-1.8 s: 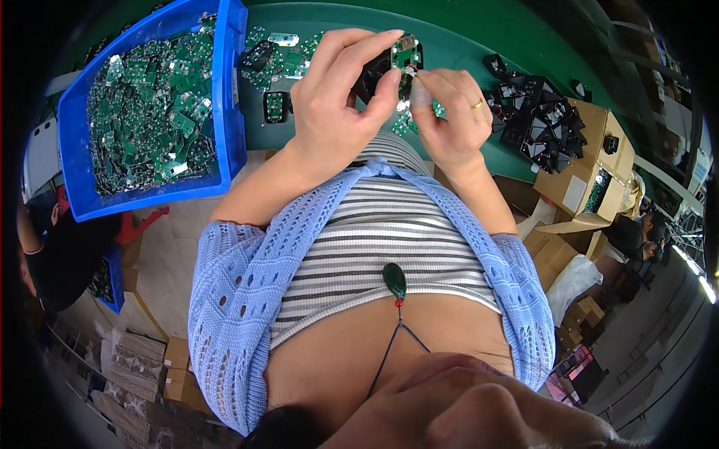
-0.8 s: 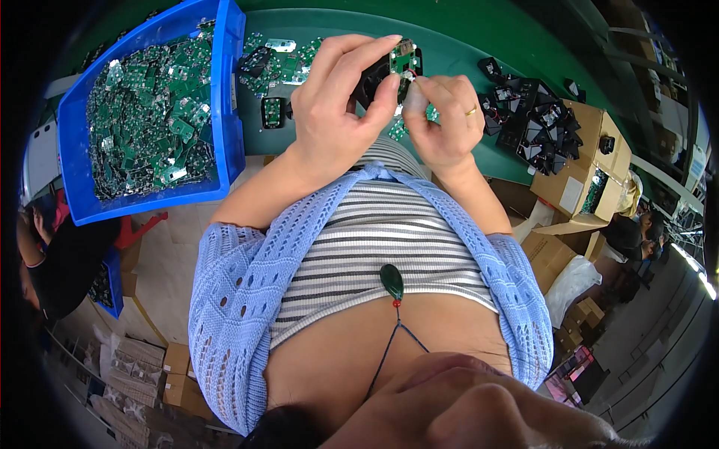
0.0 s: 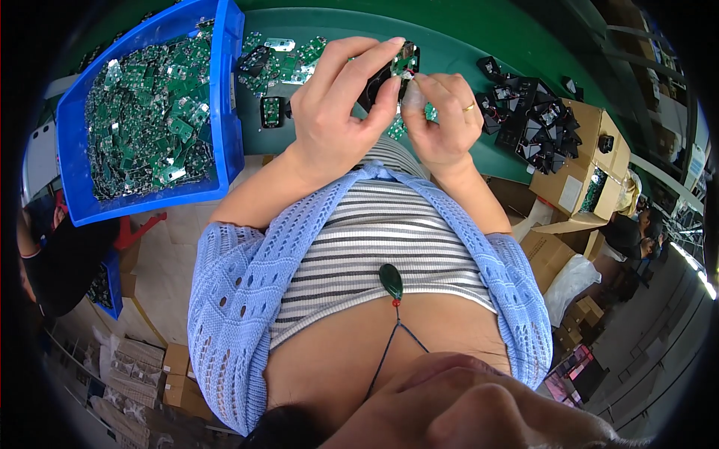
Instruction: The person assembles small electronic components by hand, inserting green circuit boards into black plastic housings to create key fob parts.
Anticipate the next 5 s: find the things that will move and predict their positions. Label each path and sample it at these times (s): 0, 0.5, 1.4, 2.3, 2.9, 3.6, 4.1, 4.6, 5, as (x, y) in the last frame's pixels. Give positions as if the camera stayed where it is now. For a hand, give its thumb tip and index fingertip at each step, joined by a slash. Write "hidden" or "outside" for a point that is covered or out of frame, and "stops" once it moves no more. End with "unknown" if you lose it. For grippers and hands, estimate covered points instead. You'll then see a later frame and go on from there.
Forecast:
left hand: (391, 79)/(400, 44) (388, 82)/(398, 45) (393, 84)/(405, 48) (398, 82)/(410, 47) (398, 85)/(412, 51) (392, 78)/(404, 63) (397, 78)/(395, 69) (389, 69)/(391, 31) (386, 68)/(390, 32)
right hand: (408, 84)/(419, 77) (407, 87)/(414, 75) (417, 93)/(424, 85) (427, 93)/(434, 86) (424, 97)/(430, 86) (420, 85)/(420, 77) (407, 87)/(413, 71) stops

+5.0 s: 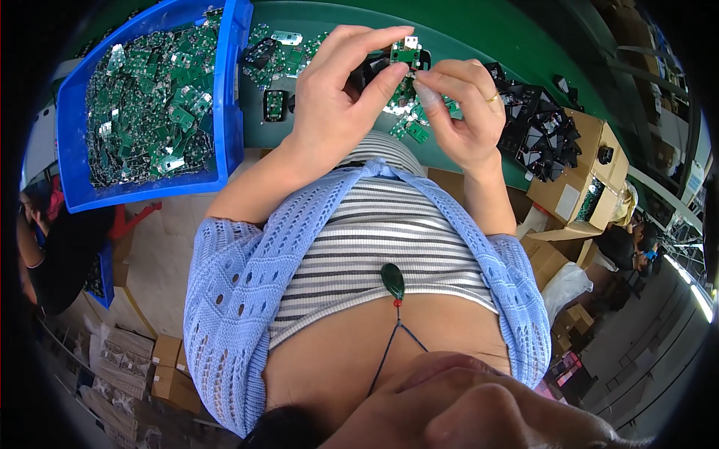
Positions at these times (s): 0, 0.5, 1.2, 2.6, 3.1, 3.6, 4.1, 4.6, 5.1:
black plastic fob housing (first): (391, 65) (390, 65) (394, 65) (393, 70) (412, 75) (387, 56) (322, 40) outside outside
green circuit board (first): (406, 55) (406, 55) (401, 55) (397, 94) (418, 77) (388, 52) (322, 40) outside outside
black plastic fob housing (second): hidden hidden hidden hidden hidden hidden outside outside (432, 55)
left hand: (397, 68)/(404, 32) (403, 72)/(408, 35) (397, 65)/(403, 32) (392, 82)/(386, 58) (396, 77)/(392, 63) (380, 56)/(376, 48) (318, 39)/(316, 34) outside (433, 45)/(422, 31)
right hand: (420, 85)/(426, 75) (421, 86)/(424, 75) (413, 83)/(436, 52) (401, 114)/(397, 101) (421, 84)/(426, 82) (394, 67)/(398, 60) outside outside (454, 50)/(461, 30)

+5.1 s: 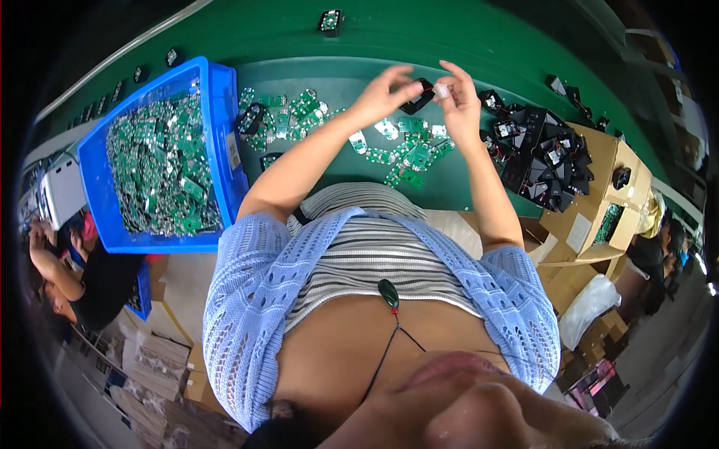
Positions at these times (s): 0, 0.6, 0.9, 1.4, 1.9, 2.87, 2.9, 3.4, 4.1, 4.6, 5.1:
black plastic fob housing (second): (417, 97) hidden hidden hidden (423, 99) (423, 99) (423, 99) (423, 99) (425, 93) (407, 102) (426, 150)
bunch of green circuit boards: hidden (178, 174) (178, 174) (185, 180) (181, 193) (238, 107) (266, 99) (398, 137) (415, 157) stops
left hand: (417, 85)/(408, 66) (157, 188)/(143, 208) (162, 175)/(153, 200) (173, 179)/(164, 183) (163, 187)/(160, 185) (203, 76)/(199, 58) (233, 72)/(230, 54) (384, 114)/(383, 103) (400, 98)/(395, 77) (412, 103)/(410, 89) (428, 146)/(432, 131)
right hand: (440, 86)/(443, 63) (235, 102)/(230, 90) (179, 122)/(193, 97) (172, 170)/(184, 141) (164, 181)/(174, 166) (242, 65)/(236, 57) (271, 65)/(266, 56) (407, 123)/(409, 104) (435, 96)/(433, 91) (456, 108)/(457, 100) (452, 139)/(450, 128)

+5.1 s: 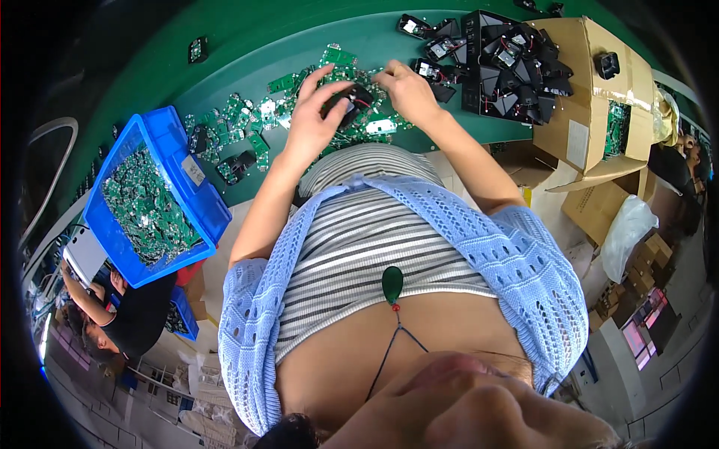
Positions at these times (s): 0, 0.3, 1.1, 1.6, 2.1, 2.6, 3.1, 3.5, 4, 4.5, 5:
black plastic fob housing (second): (347, 104) (357, 97) (335, 93) (336, 105) (330, 112) (309, 117) (320, 119) (322, 118) (324, 125) stops
green circuit board (second): hidden (373, 62) (392, 67) (347, 98) (347, 109) (324, 99) (340, 97) stops
left hand: (343, 100)/(343, 83) (355, 98)/(355, 82) (327, 95)/(325, 81) (330, 101)/(320, 80) (343, 116)/(333, 83) (324, 111)/(325, 94) (336, 111)/(333, 105) (338, 110)/(324, 80) (340, 113)/(319, 88) (337, 113)/(320, 83) (340, 108)/(321, 86)
right hand: (385, 83)/(379, 72) (382, 75)/(378, 56) (403, 72)/(397, 53) (370, 109)/(384, 74) (366, 114)/(358, 101) (358, 107)/(360, 99) (354, 122)/(348, 108) (369, 117)/(368, 111) (367, 116)/(366, 113) (364, 113)/(365, 110) (363, 109)/(364, 107)

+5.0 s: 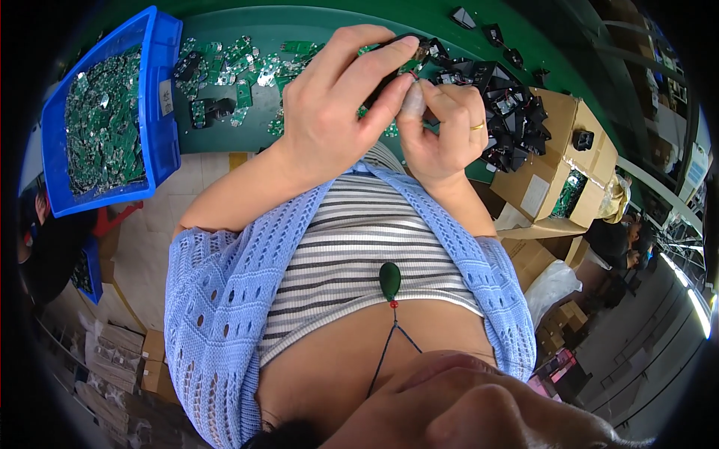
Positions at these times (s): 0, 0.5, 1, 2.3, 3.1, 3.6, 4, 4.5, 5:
black plastic fob housing (second): (384, 81) (378, 79) (382, 72) (392, 66) outside outside outside outside outside
green circuit board (second): (412, 63) (411, 60) (404, 60) (390, 66) outside outside outside outside outside
black plastic fob housing (third): (463, 18) (463, 18) (463, 18) (463, 18) (439, 22) (367, 27) (325, 88) hidden hidden
left hand: (401, 73)/(412, 44) (401, 71)/(409, 42) (391, 73)/(393, 41) (376, 59)/(377, 42) outside (368, 26)/(369, 33) (321, 84)/(321, 81) (317, 4)/outside (325, 4)/outside
right hand: (407, 87)/(422, 83) (406, 82)/(423, 78) (407, 81)/(434, 52) (397, 69)/(404, 65) (445, 10)/(452, 16) (389, 28)/(385, 23) (370, 54)/(379, 41) (360, 3)/outside outside

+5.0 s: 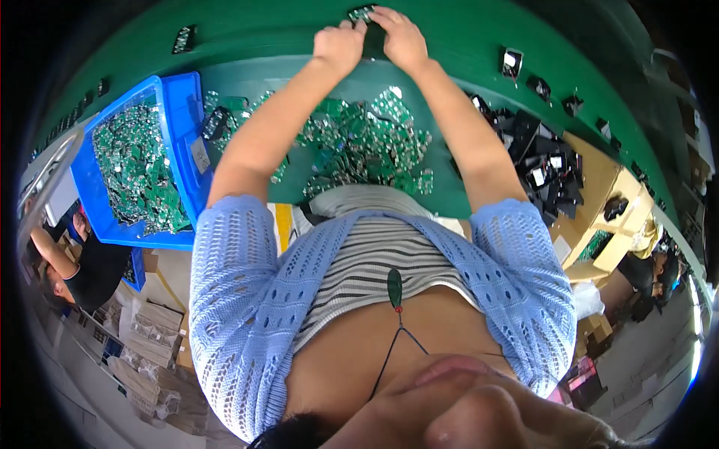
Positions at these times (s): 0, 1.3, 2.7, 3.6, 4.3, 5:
black plastic fob housing (second): (362, 15) (312, 194) (312, 194) (312, 194) (312, 194) hidden
green circuit board (second): (361, 13) (311, 193) (311, 193) (311, 193) (311, 193) hidden
black plastic fob housing (third): hidden (371, 164) (385, 187) (375, 208) (364, 237) (376, 233)
green circuit board (third): hidden (375, 231) (391, 201) (399, 200) (393, 211) (399, 218)
left hand: (353, 35)/(361, 19) (369, 153)/(369, 144) (378, 177)/(373, 162) (390, 202)/(390, 172) (388, 221)/(392, 215) (390, 219)/(396, 199)
right hand: (389, 28)/(378, 9) (386, 235)/(380, 219) (404, 246)/(420, 226) (410, 229)/(418, 216) (410, 233)/(414, 231) (421, 225)/(424, 231)

